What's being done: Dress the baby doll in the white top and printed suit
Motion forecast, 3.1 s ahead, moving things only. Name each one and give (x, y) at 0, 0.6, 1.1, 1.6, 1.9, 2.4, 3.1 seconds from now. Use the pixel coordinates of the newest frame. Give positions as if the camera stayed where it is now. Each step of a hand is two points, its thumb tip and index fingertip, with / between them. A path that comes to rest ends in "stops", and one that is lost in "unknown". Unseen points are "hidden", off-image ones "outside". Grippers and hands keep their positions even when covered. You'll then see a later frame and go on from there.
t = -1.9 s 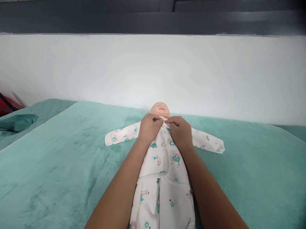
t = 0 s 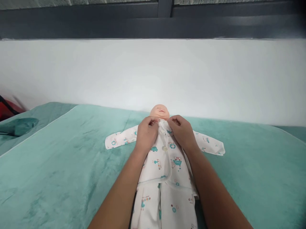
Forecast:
left hand: (157, 123)/(160, 122) (161, 132)/(160, 134) (162, 131)/(163, 135) (163, 130)/(163, 133) (164, 131)/(162, 136) (163, 131)/(163, 131) (162, 132)/(162, 130)
right hand: (169, 121)/(169, 124) (167, 140)/(171, 144) (169, 133)/(168, 136) (167, 135)/(166, 138) (166, 137)/(166, 142) (166, 137)/(166, 139) (167, 134)/(166, 134)

